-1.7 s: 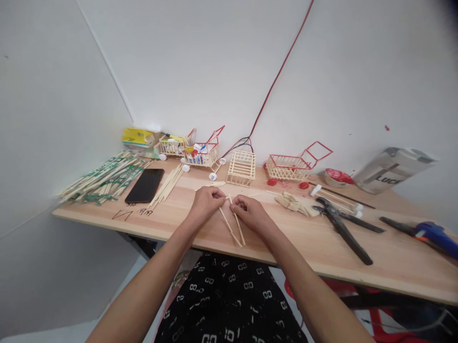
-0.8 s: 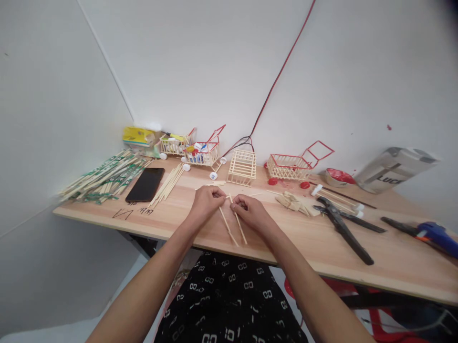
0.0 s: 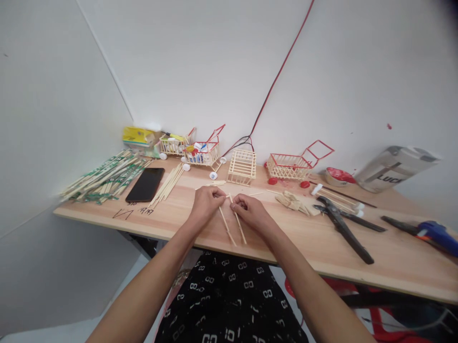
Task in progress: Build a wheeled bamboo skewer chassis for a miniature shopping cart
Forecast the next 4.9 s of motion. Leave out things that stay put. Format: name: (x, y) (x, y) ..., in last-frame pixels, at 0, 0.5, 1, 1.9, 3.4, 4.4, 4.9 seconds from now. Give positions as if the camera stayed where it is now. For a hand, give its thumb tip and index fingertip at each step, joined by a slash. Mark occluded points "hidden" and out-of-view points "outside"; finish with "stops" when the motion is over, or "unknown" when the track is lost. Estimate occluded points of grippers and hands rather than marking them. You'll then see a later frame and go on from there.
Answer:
tapered bamboo skewer frame: (231, 219) (231, 219) (232, 220) (231, 219) (234, 205) (246, 207) (241, 217)
left hand: (223, 198)/(226, 198) (223, 198)/(226, 198) (223, 199)/(226, 199) (223, 198)/(226, 198) (224, 183)/(225, 182) (216, 183)/(217, 186) (247, 207)/(240, 214)
right hand: (233, 206)/(235, 209) (233, 206)/(235, 208) (233, 206)/(235, 209) (233, 205)/(235, 209) (235, 215)/(237, 223) (256, 215)/(264, 223) (260, 211)/(262, 218)

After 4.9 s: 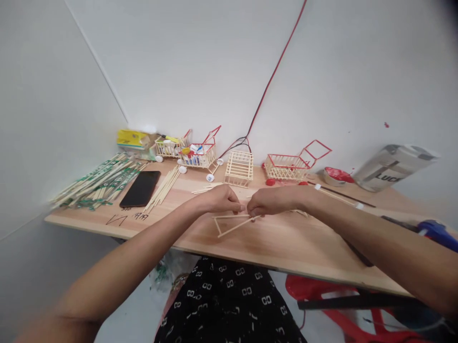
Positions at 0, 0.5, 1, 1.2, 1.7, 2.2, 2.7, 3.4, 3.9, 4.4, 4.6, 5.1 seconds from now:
tapered bamboo skewer frame: (238, 221) (234, 223) (237, 202) (238, 190) (240, 172) (237, 162) stops
left hand: (244, 211)/(237, 218) (249, 221)/(242, 225) (251, 200)/(244, 206) (252, 186)/(244, 190) (249, 170)/(242, 174) (247, 161)/(240, 162) (241, 157)/(240, 159) (238, 160)/(239, 156) stops
right hand: (257, 214)/(259, 221) (253, 203)/(259, 210) (249, 167)/(250, 164) (251, 166)/(251, 165) (242, 154)/(246, 159) (238, 145)/(240, 149) (239, 144)/(245, 149) (239, 147)/(244, 152) (240, 148)/(243, 151) (243, 150)/(242, 148) stops

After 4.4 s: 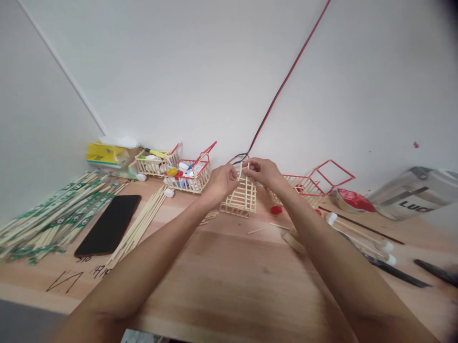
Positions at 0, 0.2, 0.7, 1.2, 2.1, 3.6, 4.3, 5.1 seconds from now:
left hand: (235, 183)/(237, 179) (234, 183)/(238, 179) (234, 183)/(239, 180) (234, 184)/(239, 181) (237, 190)/(241, 192) (239, 173)/(237, 176) stops

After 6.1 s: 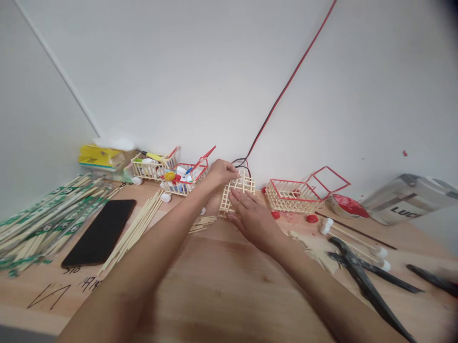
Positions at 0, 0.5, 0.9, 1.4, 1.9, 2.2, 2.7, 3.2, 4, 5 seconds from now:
left hand: (238, 177)/(238, 176) (238, 177)/(238, 175) (244, 173)/(244, 175) (242, 181)/(242, 179) (243, 181)/(243, 179) (242, 179)/(241, 181) (226, 177)/(228, 181) (228, 176)/(229, 181) (227, 167)/(229, 175) unknown

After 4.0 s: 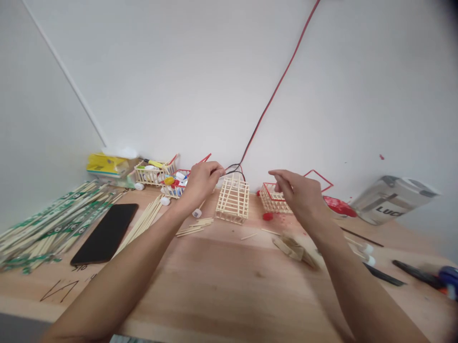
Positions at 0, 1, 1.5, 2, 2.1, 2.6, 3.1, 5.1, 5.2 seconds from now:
right hand: (277, 177)/(269, 175) (270, 222)/(266, 232) (267, 222)/(265, 231) (269, 220)/(264, 222) (270, 220)/(265, 222) (270, 220)/(265, 225) (272, 219)/(266, 225) (305, 197)/(302, 191) (306, 196)/(302, 191)

